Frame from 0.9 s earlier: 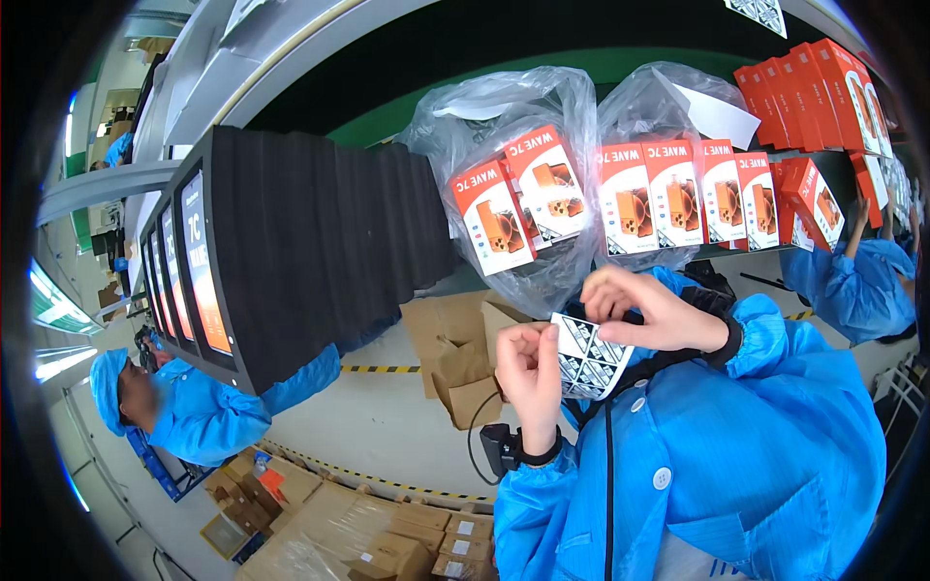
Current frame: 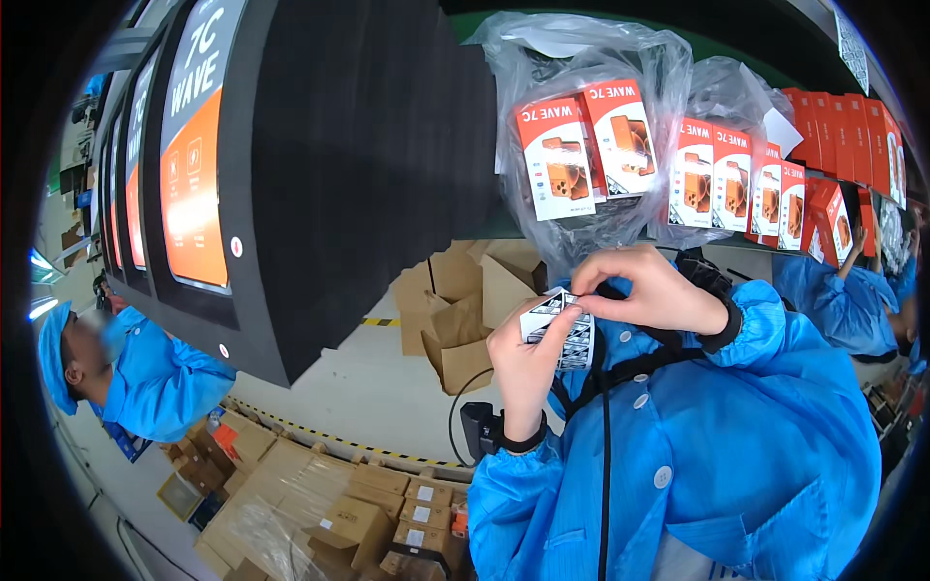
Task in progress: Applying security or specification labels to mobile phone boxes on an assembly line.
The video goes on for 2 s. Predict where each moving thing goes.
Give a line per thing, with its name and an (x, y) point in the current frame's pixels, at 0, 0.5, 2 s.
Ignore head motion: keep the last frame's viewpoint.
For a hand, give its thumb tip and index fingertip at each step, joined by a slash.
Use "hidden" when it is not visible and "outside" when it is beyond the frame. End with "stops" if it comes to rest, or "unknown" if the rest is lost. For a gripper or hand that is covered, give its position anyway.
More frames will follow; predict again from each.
sheet of black-and-white labels: (561, 333) (486, 350) (527, 287)
small triangular black-and-white label: (565, 299) (543, 214) (540, 205)
left hand: (570, 309)/(559, 301) (434, 342)/(445, 342) (516, 214)/(512, 211)
right hand: (586, 307)/(585, 293) (555, 221)/(556, 218) (626, 173)/(639, 148)

